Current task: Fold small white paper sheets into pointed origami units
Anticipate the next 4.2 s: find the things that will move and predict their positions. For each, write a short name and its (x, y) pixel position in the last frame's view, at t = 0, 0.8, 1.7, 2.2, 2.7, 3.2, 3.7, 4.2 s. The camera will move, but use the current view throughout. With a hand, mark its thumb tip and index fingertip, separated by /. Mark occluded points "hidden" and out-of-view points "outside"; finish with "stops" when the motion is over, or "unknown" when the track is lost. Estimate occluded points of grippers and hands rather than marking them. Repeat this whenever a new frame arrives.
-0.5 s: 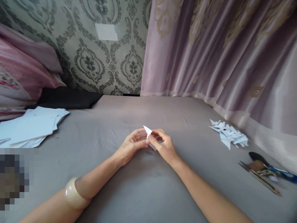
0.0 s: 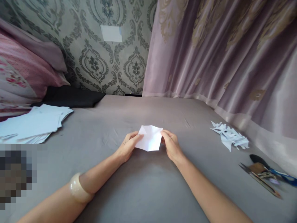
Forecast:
left hand: (146, 134)/(148, 135) (139, 140)/(139, 130) (148, 148)/(148, 148) (148, 148)/(148, 150) (148, 144)/(146, 148) (148, 143)/(146, 145) stops
right hand: (160, 131)/(155, 135) (155, 150)/(150, 147) (155, 146)/(153, 148) (158, 148)/(155, 151) (158, 148)/(156, 150) (158, 147)/(158, 150) (158, 147)/(159, 150) (161, 145)/(161, 144)

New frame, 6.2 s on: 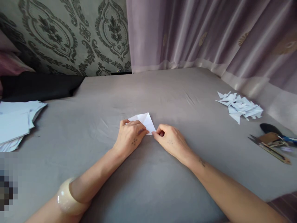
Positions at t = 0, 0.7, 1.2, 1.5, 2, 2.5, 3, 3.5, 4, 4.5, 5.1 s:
small white origami paper: (143, 122) (143, 122) (142, 123) (144, 124) (143, 124) (154, 122) (150, 123) stops
left hand: (147, 130)/(145, 133) (147, 131)/(144, 134) (143, 131)/(143, 132) (142, 130)/(142, 131) (143, 132)/(142, 133) (141, 135)/(142, 132) (137, 139)/(141, 137) (138, 133)/(140, 136) (138, 132)/(138, 136) (137, 132)/(137, 133) (142, 138)/(150, 136)
right hand: (155, 133)/(159, 138) (157, 135)/(150, 134) (154, 133)/(150, 135) (154, 134)/(147, 134) (157, 140)/(150, 140) (157, 138)/(154, 138) (152, 137)/(147, 136) (150, 130)/(150, 135) (150, 129)/(149, 130) stops

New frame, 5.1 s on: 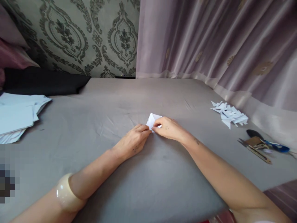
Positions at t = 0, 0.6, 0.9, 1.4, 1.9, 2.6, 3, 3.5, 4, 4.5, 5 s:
left hand: (148, 135)/(154, 135) (151, 139)/(155, 133) (150, 139)/(154, 133) (150, 140)/(155, 134) (145, 136)/(147, 134) (144, 134)/(148, 132) (136, 132)/(144, 133) (138, 131)/(145, 131) (143, 136)/(142, 139) (135, 130)/(138, 135) (136, 130)/(143, 130)
right hand: (155, 128)/(154, 130) (164, 128)/(156, 127) (169, 130)/(163, 129) (164, 135)/(155, 132) (157, 140)/(154, 132) (153, 143)/(150, 132) (151, 143)/(148, 132) (152, 142)/(147, 132) (154, 142)/(150, 132) (150, 143)/(144, 132) (156, 142)/(150, 136)

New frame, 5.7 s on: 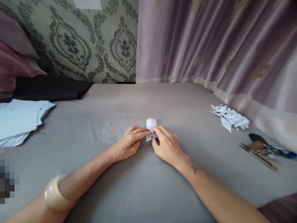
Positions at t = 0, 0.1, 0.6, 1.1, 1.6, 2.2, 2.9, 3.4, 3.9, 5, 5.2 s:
small white origami paper: (151, 128) (148, 130) (141, 128) (138, 128) (139, 130) (139, 129) (140, 128) (139, 127) (139, 129) (148, 127) (148, 126)
left hand: (137, 140)/(153, 135) (136, 140)/(152, 133) (141, 137)/(145, 138) (144, 140)/(143, 141) (146, 140)/(143, 145) (144, 135)/(142, 139) (143, 136)/(141, 139) (143, 136)/(141, 140) (141, 139)/(143, 138) (143, 133)/(146, 136) (139, 136)/(146, 136)
right hand: (156, 136)/(151, 133) (157, 134)/(152, 132) (157, 127)/(154, 122) (156, 144)/(148, 142) (158, 140)/(153, 141) (155, 136)/(155, 138) (158, 135)/(158, 136) (158, 142)/(148, 138) (162, 142)/(155, 143) (154, 139)/(152, 137) (152, 139)/(148, 139)

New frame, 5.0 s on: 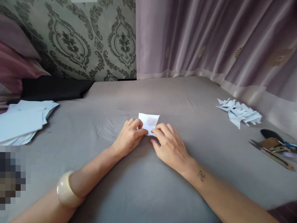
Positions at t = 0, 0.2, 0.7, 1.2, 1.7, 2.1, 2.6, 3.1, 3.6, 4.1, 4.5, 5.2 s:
left hand: (144, 131)/(147, 134) (140, 133)/(147, 134) (136, 138)/(138, 137) (135, 133)/(137, 137) (136, 134)/(136, 137) (136, 133)/(136, 136) (136, 133)/(135, 136) (136, 132)/(135, 135) (139, 136)/(144, 137) (139, 137)/(148, 133) (136, 138)/(148, 133) (146, 145)/(146, 135)
right hand: (155, 137)/(153, 134) (153, 136)/(150, 136) (151, 136)/(146, 135) (145, 129)/(147, 134) (146, 129)/(149, 133) (146, 131)/(149, 136) (144, 129)/(149, 132) (144, 128)/(148, 131) (148, 118)/(149, 121) (154, 135)/(149, 132) (154, 140)/(147, 133) (154, 142)/(147, 134)

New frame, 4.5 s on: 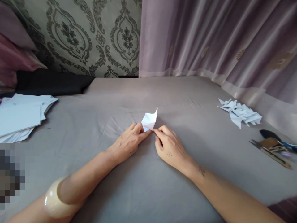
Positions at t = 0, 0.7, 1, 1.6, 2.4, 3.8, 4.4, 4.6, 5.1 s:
small white origami paper: (149, 121) (149, 121) (149, 121) (149, 121) (160, 132) (163, 138) (161, 140) (159, 141) (158, 140)
left hand: (140, 136)/(153, 131) (151, 143)/(151, 133) (143, 135)/(143, 134) (144, 132)/(147, 124) (154, 136)/(155, 130) (161, 139)/(162, 137) (157, 132)/(156, 134) (157, 133)/(157, 134) (156, 137)/(159, 137)
right hand: (159, 138)/(152, 131) (159, 141)/(152, 132) (160, 137)/(151, 130) (158, 136)/(152, 130) (166, 124)/(165, 132) (168, 123)/(166, 134) (167, 130)/(162, 131) (164, 133)/(158, 132) (165, 135)/(160, 137)

